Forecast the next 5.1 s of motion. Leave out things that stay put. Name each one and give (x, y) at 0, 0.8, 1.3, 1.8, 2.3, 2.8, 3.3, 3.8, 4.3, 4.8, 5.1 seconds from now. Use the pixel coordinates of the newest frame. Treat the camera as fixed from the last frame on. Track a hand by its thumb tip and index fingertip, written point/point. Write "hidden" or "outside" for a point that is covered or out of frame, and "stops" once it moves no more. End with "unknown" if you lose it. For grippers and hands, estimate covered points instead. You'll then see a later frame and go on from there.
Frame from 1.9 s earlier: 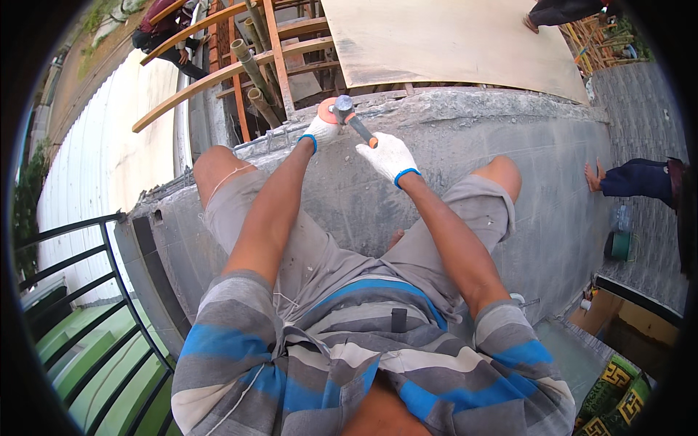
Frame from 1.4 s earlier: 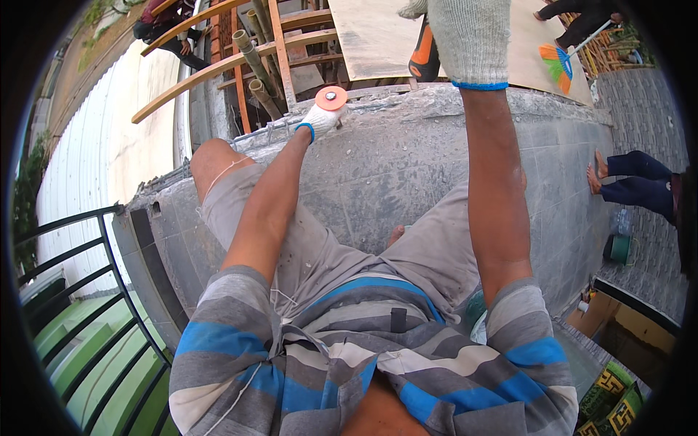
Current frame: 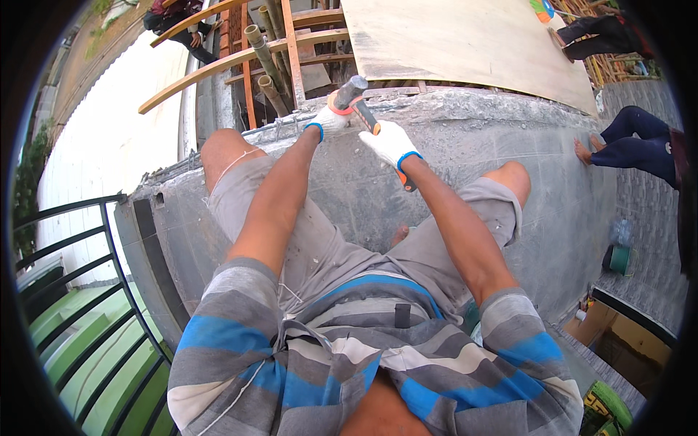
hammer with orange and black handle: (369, 119) (415, 12) (384, 90) (375, 99) (366, 108) (377, 113) (388, 118) (405, 113) (466, 47) (387, 122) (414, 100)
chisel with round orange hand guard: (339, 106) (344, 103) (338, 100) (344, 103) (344, 107) (347, 105) (367, 109) (340, 99) (346, 102) (353, 107) (347, 98)
right hand: (359, 133)/(373, 132) outside (373, 110)/(389, 107) unknown

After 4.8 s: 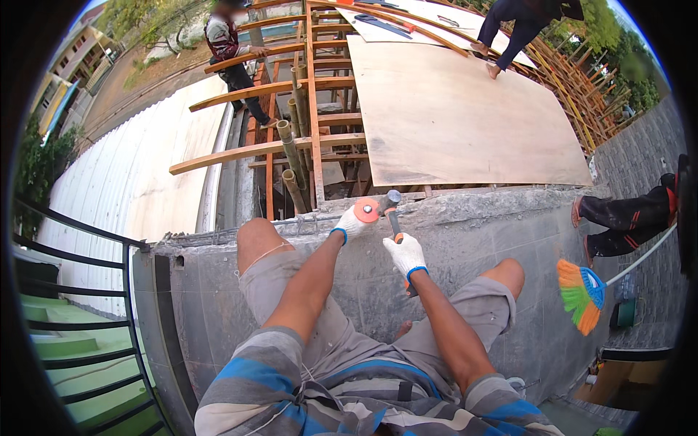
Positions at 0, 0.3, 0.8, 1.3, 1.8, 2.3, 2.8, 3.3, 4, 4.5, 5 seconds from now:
hammer with orange and black handle: (396, 227) (419, 208) (491, 162) (399, 217) (483, 144) (388, 235) (539, 147) (395, 232) (411, 209) (442, 181) (428, 172)
right hand: (386, 240)/(396, 244) (407, 222)/(414, 230) (477, 120)/(479, 125) (389, 233)/(401, 237) (461, 118)/(462, 123) (389, 252)/(399, 250) (520, 127)/(510, 129) (390, 244)/(402, 248) (402, 221)/(413, 223) (425, 195)/(438, 201) (410, 187)/(420, 195)

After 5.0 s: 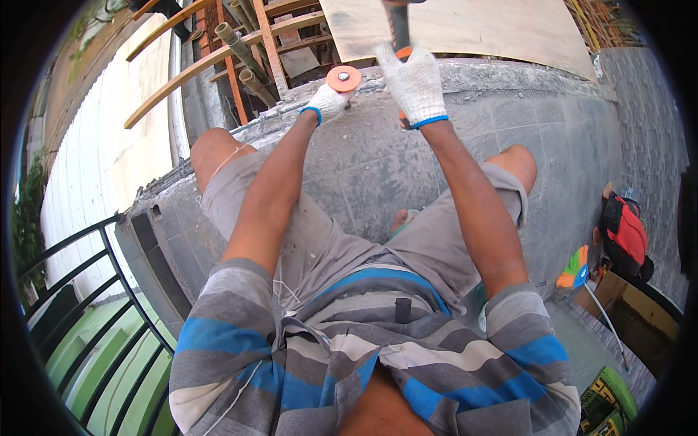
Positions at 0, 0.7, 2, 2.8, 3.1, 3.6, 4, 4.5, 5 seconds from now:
hammer with orange and black handle: (401, 35) outside (361, 102) (341, 119) (341, 119) (340, 120) (341, 121) (345, 112) (374, 2)
chisel with round orange hand guard: (344, 81) (343, 82) (339, 85) (322, 85) (320, 83) (320, 83) (323, 85) (328, 82) (324, 95)
left hand: (353, 92)/(351, 87) (352, 92)/(351, 88) (349, 98)/(348, 91) (318, 103)/(320, 98) (318, 101)/(319, 96) (319, 96)/(320, 92) (321, 97)/(322, 91) (324, 98)/(325, 92) (338, 100)/(339, 94)

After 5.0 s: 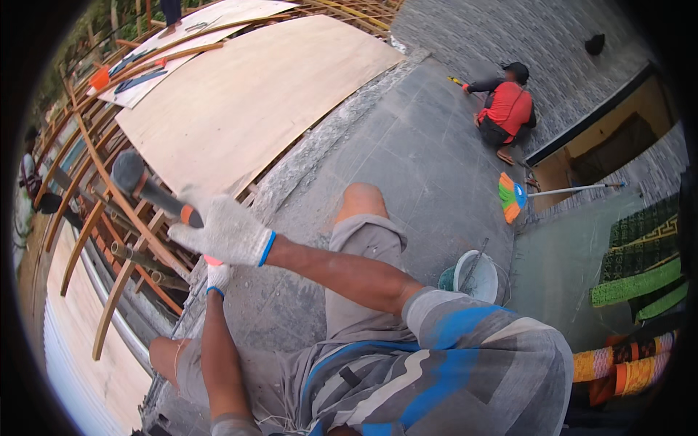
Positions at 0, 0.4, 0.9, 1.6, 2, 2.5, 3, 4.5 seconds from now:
hammer with orange and black handle: (169, 203) (215, 93) (234, 252) (233, 262) (210, 215) (221, 232) (234, 255) (140, 162)
chisel with round orange hand guard: (215, 262) (226, 245) (218, 255) (217, 251) (225, 245) (222, 243) (208, 252) (214, 257)
left hand: (226, 258)/(225, 253) (233, 258)/(234, 252) (229, 253)/(227, 248) (230, 264)/(225, 259) (232, 252)/(233, 245) (231, 246)/(229, 239) (221, 248)/(220, 244) (234, 246)/(232, 236)
right hand: (178, 232)/(184, 207) (164, 92)/(165, 97) (245, 268)/(254, 262) (241, 277)/(249, 269) (213, 238)/(224, 228) (225, 252)/(235, 243) (244, 273)/(251, 267) (150, 214)/(166, 194)

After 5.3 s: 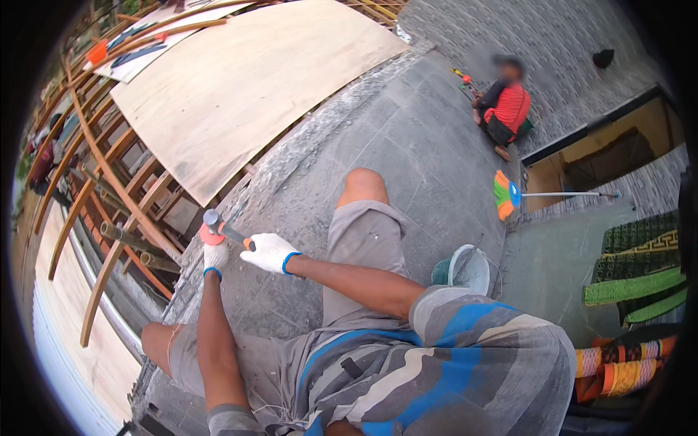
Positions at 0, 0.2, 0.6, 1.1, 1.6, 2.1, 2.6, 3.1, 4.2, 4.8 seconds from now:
hammer with orange and black handle: (236, 237) (232, 239) (233, 247) (212, 114) (239, 228) (172, 92) (241, 246) (205, 98) hidden (255, 246)
chisel with round orange hand guard: (212, 235) (209, 236) (211, 229) (220, 224) (221, 226) (223, 222) (236, 214) (225, 223) (225, 226) (243, 226)
left hand: (222, 232)/(223, 225) (218, 235)/(217, 231) (221, 234)/(219, 230) (229, 230)/(227, 223) (229, 228)/(224, 217) (229, 228)/(228, 221) (241, 232)/(237, 227) (231, 228)/(227, 222) (232, 233)/(228, 226) (241, 234)/(235, 225)
right hand: (243, 256)/(255, 251) (243, 258)/(253, 250) (244, 265)/(251, 255) (163, 64)/(163, 60) (245, 252)/(256, 248) (170, 55)/(166, 50) (253, 264)/(264, 255) (180, 45)/(190, 60) unknown

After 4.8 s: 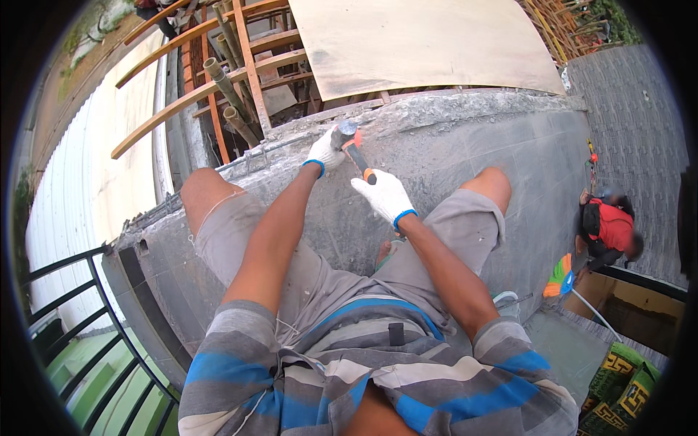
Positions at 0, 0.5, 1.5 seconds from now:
hammer with orange and black handle: (361, 163) (377, 181) (363, 178)
chisel with round orange hand guard: (351, 140) (331, 138) (309, 134)
left hand: (345, 146)/(343, 134) (337, 144)/(332, 136) (317, 139)/(317, 131)

